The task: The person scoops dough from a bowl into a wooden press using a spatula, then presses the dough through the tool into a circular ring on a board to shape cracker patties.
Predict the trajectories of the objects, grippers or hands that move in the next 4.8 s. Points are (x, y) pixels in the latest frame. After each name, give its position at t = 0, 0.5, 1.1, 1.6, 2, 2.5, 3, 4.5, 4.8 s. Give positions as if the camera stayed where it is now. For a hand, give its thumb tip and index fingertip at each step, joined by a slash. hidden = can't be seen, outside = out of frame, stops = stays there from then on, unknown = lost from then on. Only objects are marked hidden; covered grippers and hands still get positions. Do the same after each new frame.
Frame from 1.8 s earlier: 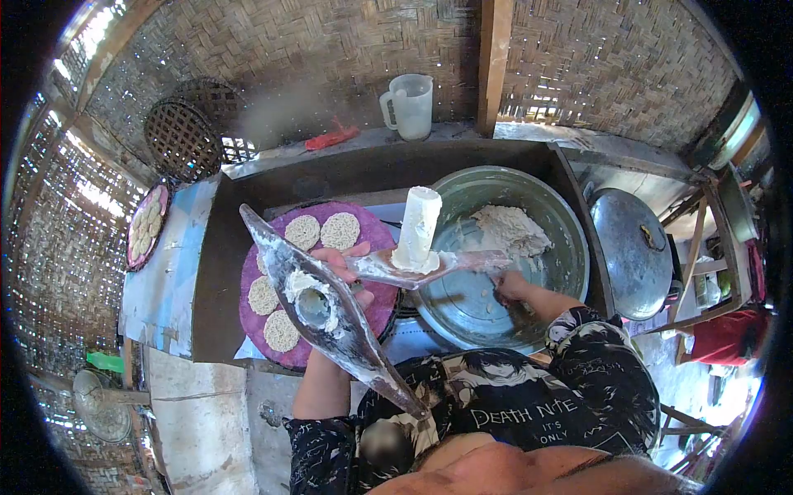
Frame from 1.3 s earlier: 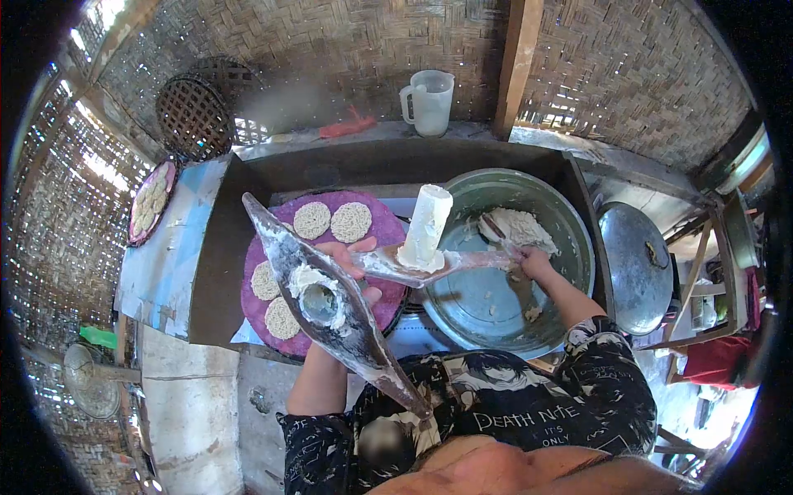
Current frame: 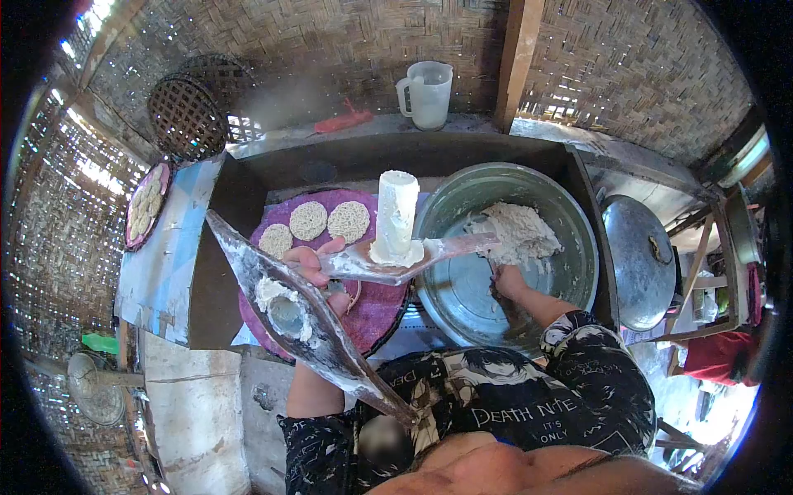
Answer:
dark wooden press body with barrel: (287, 314) (291, 318) (386, 253) (501, 274) (495, 251) (476, 237) (469, 230) stops
wooden press plunger with white peg: (396, 247) (401, 254) (436, 272) (450, 277) (459, 281) (470, 284) (463, 280) (467, 294) (463, 288)
wooden spatula: (494, 270) (492, 281) (558, 290) (608, 282) (586, 262) (613, 226) (617, 218) (566, 226) (561, 224)
left hand: (354, 296)/(322, 283) (361, 293)/(327, 286) (401, 258)/(388, 227) (513, 291)/(513, 247) (506, 263)/(495, 227) (488, 239)/(478, 211) (482, 231)/(476, 209) (488, 241)/(474, 213) (478, 233)/(465, 210)
right hand: (492, 277)/(499, 279) (487, 275)/(494, 288) (580, 299)/(574, 295) (648, 286)/(632, 275) (582, 282)/(588, 267) (635, 232)/(641, 223) (633, 233)/(643, 221) (575, 235)/(583, 224) (575, 231)/(584, 219)

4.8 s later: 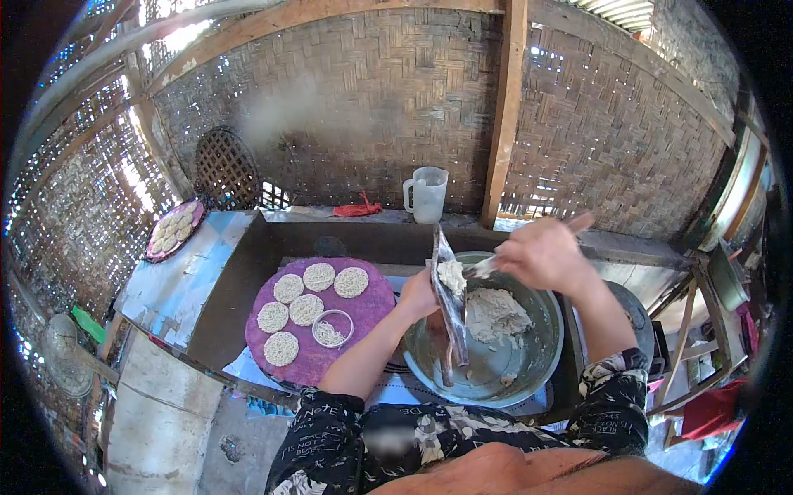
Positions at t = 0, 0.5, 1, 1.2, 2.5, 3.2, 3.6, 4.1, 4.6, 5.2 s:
dark wooden press body with barrel: (449, 287) (449, 285) (439, 270) (441, 271) (426, 265) (352, 307) (326, 342) (295, 330) (274, 311) (301, 313)
wooden press plunger with white peg: (437, 334) (440, 326) (438, 317) (445, 315) (452, 322) (443, 332) (359, 339) (293, 320) (299, 291) (314, 291)
wooden spatula: (498, 261) (509, 257) (507, 228) (481, 279) (496, 295) hidden hidden (380, 340) stops
left hand: (451, 289)/(443, 275) (457, 288)/(449, 270) (441, 270)/(436, 260) (448, 273)/(443, 259) (426, 257)/(437, 253) (385, 332)/(382, 274) (344, 385)/(347, 336) (314, 356)/(309, 313) (227, 270)/(248, 202) (246, 248)/(265, 245)
right hand: (509, 266)/(514, 256) (513, 263)/(519, 255) (525, 254)/(527, 243) (491, 285)/(494, 279) (514, 303)/(518, 298) (492, 313)/(421, 324) (363, 367)/(355, 302) (296, 359)/(296, 295) (360, 340)/(338, 337) (345, 318)/(356, 327)

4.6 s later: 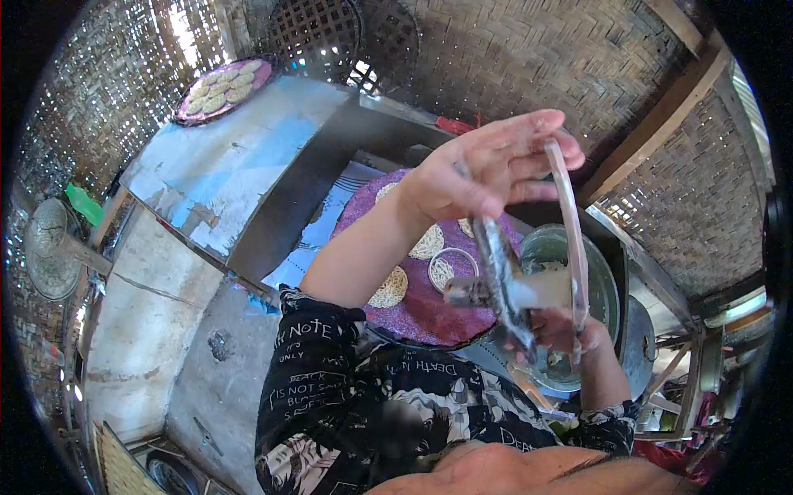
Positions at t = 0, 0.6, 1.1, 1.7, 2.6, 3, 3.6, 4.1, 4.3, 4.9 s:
dark wooden press body with barrel: (499, 278) (452, 257) (474, 253) (462, 258) (342, 291) (296, 290) (292, 301) (413, 267) (417, 301) (419, 305)
wooden press plunger with white peg: (572, 275) (482, 235) (497, 239) (485, 245) (294, 267) (254, 294) (250, 305) (455, 260) (459, 296) (445, 287)
white plastic ring mold: (452, 270) (452, 270) (452, 270) (452, 270) (453, 271) (462, 263) (425, 309) (419, 318) stops
left hand: (497, 211)/(555, 114) (384, 139)/(421, 147) (415, 145)/(442, 158) (399, 147)/(431, 163) (346, 269)/(340, 241) (316, 280)/(309, 269) (311, 294)/(302, 282) (416, 287)/(425, 245) (341, 180)/(404, 174) (336, 196)/(376, 193)
right hand: (590, 341)/(519, 311) (517, 284)/(494, 284) (526, 284)/(516, 287) (505, 296)/(503, 292) (480, 268)/(487, 270) (490, 265)/(495, 267) (452, 305)/(458, 304) (487, 312)/(445, 322) (509, 315)/(470, 337) (482, 304)/(472, 335)

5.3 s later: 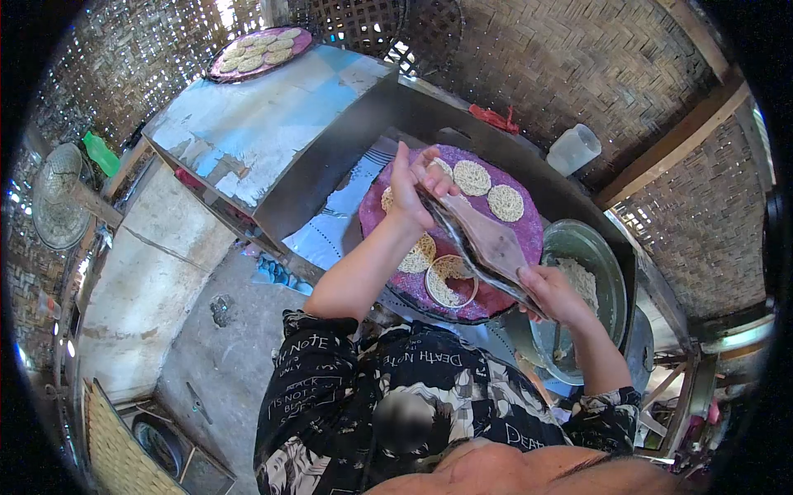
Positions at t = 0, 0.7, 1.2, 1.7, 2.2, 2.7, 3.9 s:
dark wooden press body with barrel: (471, 254) (462, 268) (455, 239) (339, 238) (346, 223) (351, 224) (613, 325)
wooden press plunger with white peg: (493, 240) (485, 261) (482, 225) (307, 227) (315, 212) (322, 208) (649, 365)
white plastic ring mold: (451, 281) (451, 281) (451, 281) (451, 283) (504, 246) (519, 242) (517, 240)
left hand: (401, 141)/(435, 151) (401, 155)/(432, 170) (477, 260)/(477, 224) (344, 217)/(339, 209) (365, 210)/(350, 201) (367, 212)/(352, 200) (598, 329)/(602, 321)
right hand: (521, 268)/(520, 293) (512, 291)/(516, 311) (525, 277)/(512, 252) (480, 271)/(486, 274) (532, 249)/(535, 252) (543, 248)/(546, 254) (657, 364)/(679, 337)

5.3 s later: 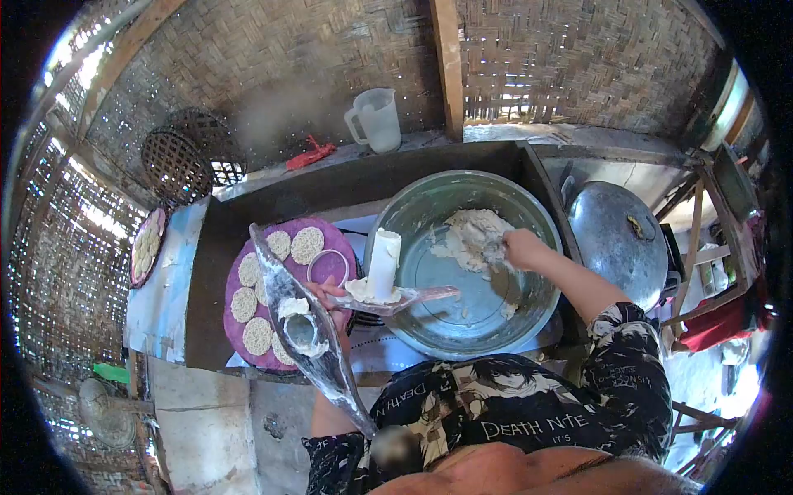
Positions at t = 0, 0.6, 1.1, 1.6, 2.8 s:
dark wooden press body with barrel: (301, 329) (289, 330) (305, 332) (339, 285) (407, 248)
wooden press plunger with white peg: (378, 287) (366, 296) (382, 303) (386, 294) hidden
wooden spatula: (496, 245) (486, 263) (476, 278) (500, 239) (485, 187)
left hand: (342, 309)/(321, 294) (332, 314)/(315, 304) (346, 318)/(327, 304) (359, 283)/(350, 270) (413, 243)/(401, 225)
right hand: (510, 253)/(511, 250) (478, 266)/(484, 263) (462, 283)/(473, 285) (510, 251)/(514, 254) (515, 203)/(511, 197)

